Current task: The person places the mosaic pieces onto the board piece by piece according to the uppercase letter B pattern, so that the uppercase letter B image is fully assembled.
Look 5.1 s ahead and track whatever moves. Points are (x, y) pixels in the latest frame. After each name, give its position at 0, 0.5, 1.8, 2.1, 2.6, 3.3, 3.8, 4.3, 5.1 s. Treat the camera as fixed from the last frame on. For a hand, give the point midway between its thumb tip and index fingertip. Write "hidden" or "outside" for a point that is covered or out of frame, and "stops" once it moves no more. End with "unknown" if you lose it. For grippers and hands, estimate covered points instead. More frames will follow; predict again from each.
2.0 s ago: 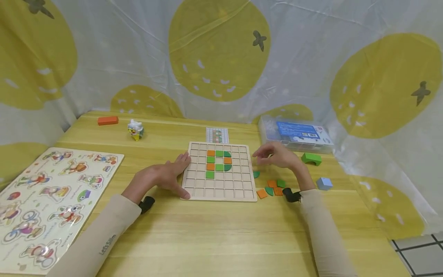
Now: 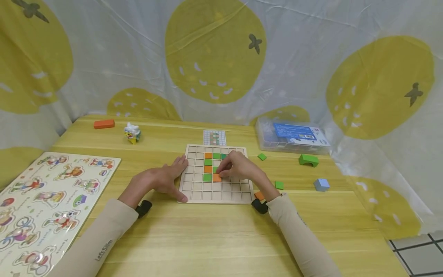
dark green quarter-circle tile: (254, 177) (254, 177) (236, 173) (230, 177) (227, 178) stops
right hand: (214, 175) (222, 170) (235, 178) (225, 181) (222, 181) (222, 183) (224, 178) (225, 175) (265, 163)

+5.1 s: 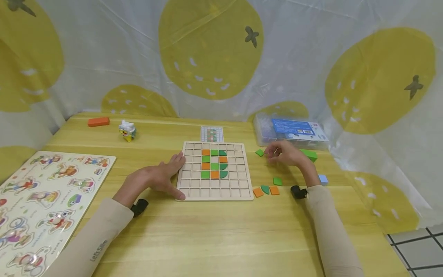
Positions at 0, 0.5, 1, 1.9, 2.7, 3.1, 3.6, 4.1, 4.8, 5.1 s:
orange square tile: (274, 190) (274, 190) (275, 191) (220, 183) (205, 184) stops
light green square tile: (278, 182) (278, 182) (278, 182) (278, 182) (278, 182) (278, 182) (278, 182) (281, 190) (262, 182) (246, 185)
right hand: (262, 160) (271, 190) (271, 192) (218, 181) (202, 183) (206, 182) (255, 177) (276, 189) (260, 180) (242, 181)

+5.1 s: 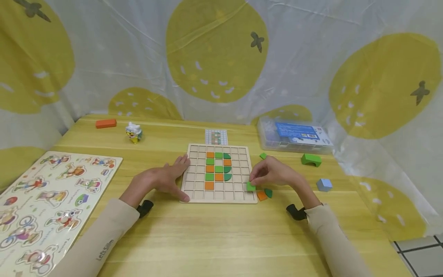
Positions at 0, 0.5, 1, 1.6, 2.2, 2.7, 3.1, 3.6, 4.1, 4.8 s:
dark green quarter-circle tile: (228, 177) (228, 177) (228, 177) (227, 177) (224, 179) (220, 174) (218, 165) (223, 166) (230, 178) (228, 177)
light green square tile: (251, 187) (228, 185) stops
right hand: (246, 184) (224, 183) (223, 186) (224, 178) (221, 180) (219, 180) (212, 169) (217, 166) (224, 176) (227, 179)

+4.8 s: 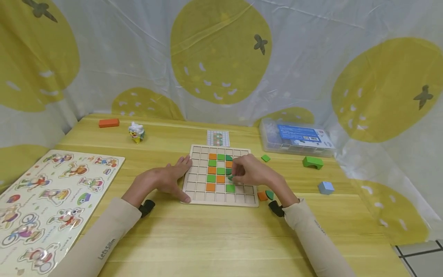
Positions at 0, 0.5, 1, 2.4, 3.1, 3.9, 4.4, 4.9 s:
light green square tile: (266, 158) (266, 158) (266, 158) (266, 164) (229, 182) (210, 196) stops
right hand: (229, 180) (227, 181) (229, 177) (262, 166) (226, 180) (206, 195) (216, 191) (258, 198)

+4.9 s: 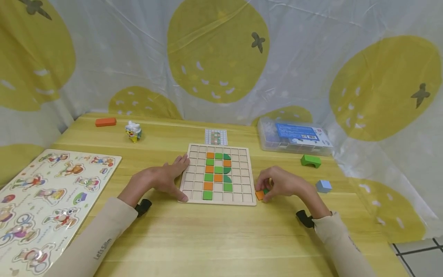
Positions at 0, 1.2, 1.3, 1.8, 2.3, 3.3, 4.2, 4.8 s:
orange square tile: (260, 195) (224, 194) (218, 195) stops
dark green quarter-circle tile: (266, 191) (266, 191) (266, 191) (266, 191) (266, 191) (261, 190) (226, 196) (226, 196)
right hand: (256, 197) (221, 192) (215, 192) (214, 196) (238, 190) (257, 192) (226, 201) (224, 199)

